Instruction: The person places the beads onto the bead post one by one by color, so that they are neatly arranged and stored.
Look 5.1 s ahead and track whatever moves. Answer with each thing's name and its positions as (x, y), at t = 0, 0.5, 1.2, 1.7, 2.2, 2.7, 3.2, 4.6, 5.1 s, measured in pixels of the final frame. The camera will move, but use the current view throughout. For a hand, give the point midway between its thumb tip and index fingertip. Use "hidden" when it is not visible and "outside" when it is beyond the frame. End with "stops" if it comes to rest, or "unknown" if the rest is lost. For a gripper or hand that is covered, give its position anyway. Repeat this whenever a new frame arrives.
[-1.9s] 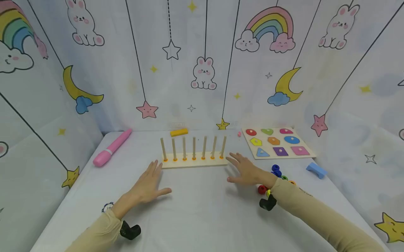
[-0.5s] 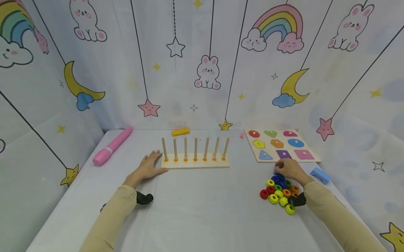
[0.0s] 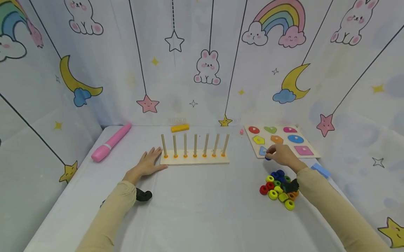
blue wooden bead: (268, 157) (231, 123) (166, 129) (162, 132) (166, 154) stops
blue wooden bead: (280, 173) (280, 173) (280, 173) (280, 173) (280, 173) (280, 173) (280, 173) (279, 169) (275, 159)
right hand: (268, 155) (231, 123) (165, 129) (159, 134) (164, 131) (208, 118) (261, 131) (279, 170) (274, 160)

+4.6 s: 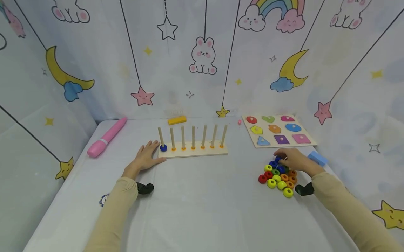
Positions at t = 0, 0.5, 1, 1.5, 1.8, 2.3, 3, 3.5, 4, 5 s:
blue wooden bead: (278, 160) (273, 149) (241, 120) (195, 110) (169, 119) (158, 127) (163, 145) stops
right hand: (278, 160) (273, 150) (240, 120) (195, 110) (169, 118) (157, 127) (178, 116) (229, 112) (261, 132) (273, 165)

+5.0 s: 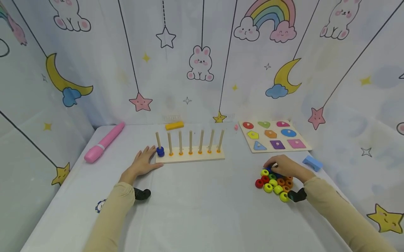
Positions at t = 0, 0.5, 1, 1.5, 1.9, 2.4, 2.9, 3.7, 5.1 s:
blue wooden bead: (270, 169) (267, 164) (246, 138) (213, 116) (175, 122) (156, 131) (160, 145) stops
right hand: (269, 169) (266, 163) (246, 138) (213, 116) (174, 121) (155, 130) (158, 129) (218, 116) (281, 166)

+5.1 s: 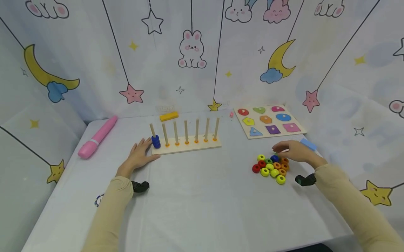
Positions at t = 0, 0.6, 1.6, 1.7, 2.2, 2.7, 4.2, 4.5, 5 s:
blue wooden bead: (275, 159) (271, 157) (221, 110) (213, 108) (165, 116) (149, 122) (153, 135) stops
right hand: (277, 152) (272, 158) (222, 112) (214, 109) (162, 116) (145, 121) (228, 110) (243, 124) (257, 156)

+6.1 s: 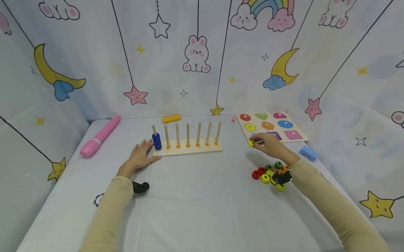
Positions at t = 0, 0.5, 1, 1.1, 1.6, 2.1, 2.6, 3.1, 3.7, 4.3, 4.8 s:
yellow wooden bead: (251, 143) (216, 114) (168, 120) (165, 122) (164, 124) (163, 123) (165, 127) (168, 146) stops
right hand: (252, 144) (217, 114) (170, 118) (166, 120) (164, 123) (163, 122) (164, 122) (185, 114) (236, 123) (269, 149) (270, 168)

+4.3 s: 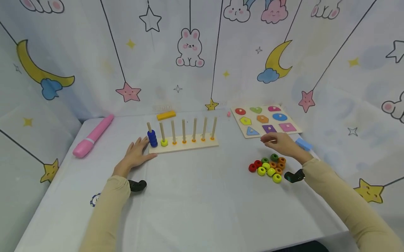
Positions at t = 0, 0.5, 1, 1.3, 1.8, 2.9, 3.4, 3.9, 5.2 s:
yellow wooden bead: (266, 166) (266, 166) (266, 167) (266, 166) (250, 139) (160, 117) (158, 122) (163, 140) (163, 140)
right hand: (264, 142) (266, 161) (266, 167) (265, 165) (251, 137) (161, 116) (156, 121) (163, 118) (260, 137)

